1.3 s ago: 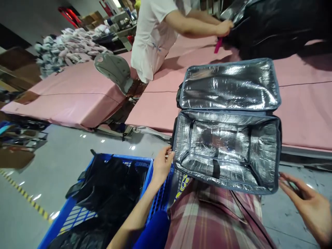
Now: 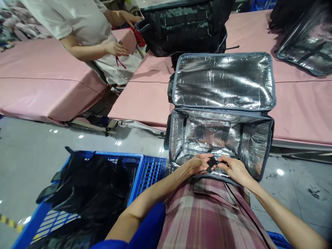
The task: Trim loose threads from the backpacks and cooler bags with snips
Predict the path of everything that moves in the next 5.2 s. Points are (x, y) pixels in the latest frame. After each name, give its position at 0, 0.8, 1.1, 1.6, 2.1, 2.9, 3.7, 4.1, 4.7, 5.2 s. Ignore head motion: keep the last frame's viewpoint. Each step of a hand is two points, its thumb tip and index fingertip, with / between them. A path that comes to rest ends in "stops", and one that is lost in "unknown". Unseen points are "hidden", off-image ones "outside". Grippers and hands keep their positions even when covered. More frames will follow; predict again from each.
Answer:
foil-lined black cooler bag: (222, 119) (220, 126) (221, 125) (222, 122) (221, 120) (223, 121) (222, 120) stops
black thread snips: (222, 162) (273, 117) (247, 113) (234, 104) (231, 99) (232, 100) (230, 102) (228, 102) (229, 103) (225, 100)
left hand: (207, 168)/(213, 156) (214, 104)/(215, 108) (216, 106)/(217, 107) (217, 103)/(216, 106) (215, 97)/(214, 101) (215, 108)/(215, 112) (217, 101)/(215, 105) stops
right hand: (220, 164)/(217, 164) (267, 119)/(266, 120) (250, 114)/(242, 110) (238, 106)/(236, 103) (235, 98)/(229, 98) (238, 98)/(234, 97) (237, 103)/(236, 101) (232, 103)/(232, 99) (235, 104)/(233, 102) (228, 102)/(227, 100)

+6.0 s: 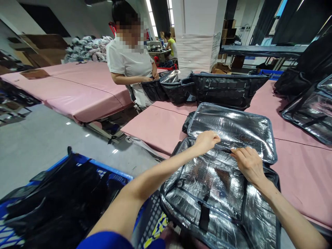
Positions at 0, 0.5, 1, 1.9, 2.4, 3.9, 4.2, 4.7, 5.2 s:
black thread snips: (230, 151) (231, 152) (228, 152) (219, 148) (226, 151) (223, 149) (242, 149) (235, 154) (235, 153)
left hand: (218, 142)/(217, 147) (216, 152)/(217, 153) (218, 156)/(219, 159) (213, 150)/(212, 153) (207, 149)/(209, 151) (211, 144)/(212, 146) (220, 151)/(220, 150) (220, 150)/(223, 152) (220, 149)/(222, 152)
right hand: (233, 153)/(233, 152) (236, 154)/(236, 152) (234, 154)/(230, 152) (224, 148)/(219, 147) (227, 151)/(228, 151) (223, 150)/(222, 150) (241, 150)/(239, 147) (242, 155)/(239, 153) (240, 155)/(239, 153)

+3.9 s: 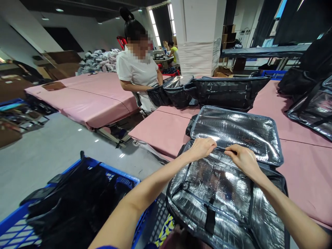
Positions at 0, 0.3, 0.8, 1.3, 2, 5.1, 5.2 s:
foil-lined black cooler bag: (230, 172) (228, 173) (230, 173) (229, 173) (231, 174) (238, 144) (242, 152)
black thread snips: (226, 150) (245, 151) (238, 155) (238, 155) (242, 160) hidden hidden
left hand: (214, 146)/(215, 148) (223, 153)/(223, 152) (224, 152)/(226, 154) (223, 151)/(225, 154) (226, 159)/(227, 158) (240, 151)/(236, 150) (239, 151)/(237, 151)
right hand: (226, 151)/(225, 152) (244, 151)/(242, 148) (245, 156)/(242, 154) (244, 156)/(242, 154) (247, 163)/(245, 160) unknown

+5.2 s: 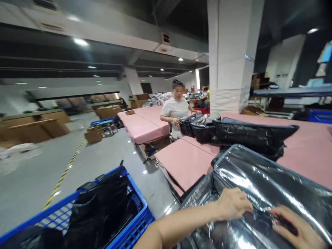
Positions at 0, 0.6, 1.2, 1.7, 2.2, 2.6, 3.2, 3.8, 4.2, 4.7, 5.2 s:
foil-lined black cooler bag: (257, 211) (250, 235) (253, 230) (251, 229) (252, 232) (251, 231) (252, 231) (251, 231) (251, 229) (250, 228) (250, 235)
black thread snips: hidden (263, 209) (271, 212) (281, 221) (284, 225) (284, 226) (282, 225) (278, 224) (277, 218) (285, 217) (262, 208)
left hand: (252, 208)/(250, 207) (248, 201)/(249, 206) (249, 202)/(251, 205) (253, 208)/(255, 210) (256, 206)/(252, 211) (255, 208)/(255, 211) (253, 208)/(253, 213) (254, 208)/(253, 213) (249, 203)/(252, 209) (243, 196)/(241, 207) (234, 189)/(235, 192)

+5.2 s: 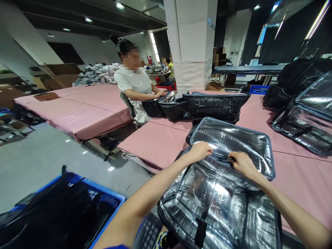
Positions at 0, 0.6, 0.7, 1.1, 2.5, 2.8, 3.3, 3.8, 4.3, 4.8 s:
foil-lined black cooler bag: (224, 180) (225, 192) (225, 191) (225, 189) (227, 185) (228, 183) (229, 186) stops
black thread snips: (231, 159) (239, 171) (231, 172) (232, 174) (231, 167) (230, 165) (238, 170) (237, 170) (237, 171) (247, 168)
left hand: (210, 153)/(211, 156) (210, 165)/(209, 167) (210, 166)/(209, 167) (214, 167)/(213, 168) (221, 165)/(220, 168) (221, 164)/(220, 168) (225, 167)/(225, 167) (228, 166)/(223, 170) (224, 167)/(227, 170) (219, 162)/(220, 174)
right hand: (233, 160)/(230, 163) (236, 173)/(234, 165) (238, 175)/(232, 170) (244, 176)/(232, 173) (237, 169)/(233, 166) (235, 167)/(231, 165) (246, 170)/(240, 168) (246, 171)/(238, 169) (247, 173)/(240, 169) (244, 171)/(242, 164)

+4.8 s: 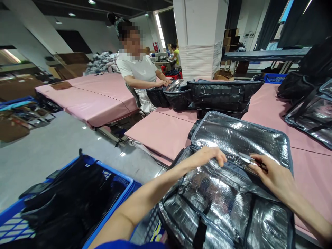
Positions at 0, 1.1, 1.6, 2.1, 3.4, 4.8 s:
foil-lined black cooler bag: (231, 180) (234, 198) (235, 193) (234, 193) (231, 195) (231, 182)
black thread snips: (253, 161) (231, 192) (235, 178) (238, 181) (244, 188) (230, 167)
left hand: (222, 154)/(222, 166) (217, 174)/(214, 188) (219, 174)/(218, 186) (217, 176)/(218, 188) (233, 178)/(232, 179) (199, 149)/(193, 146)
right hand: (248, 165)/(247, 157) (243, 191)/(234, 186) (243, 179)/(238, 178) (243, 183)/(239, 180) (252, 192)/(248, 190) (229, 166)/(227, 164)

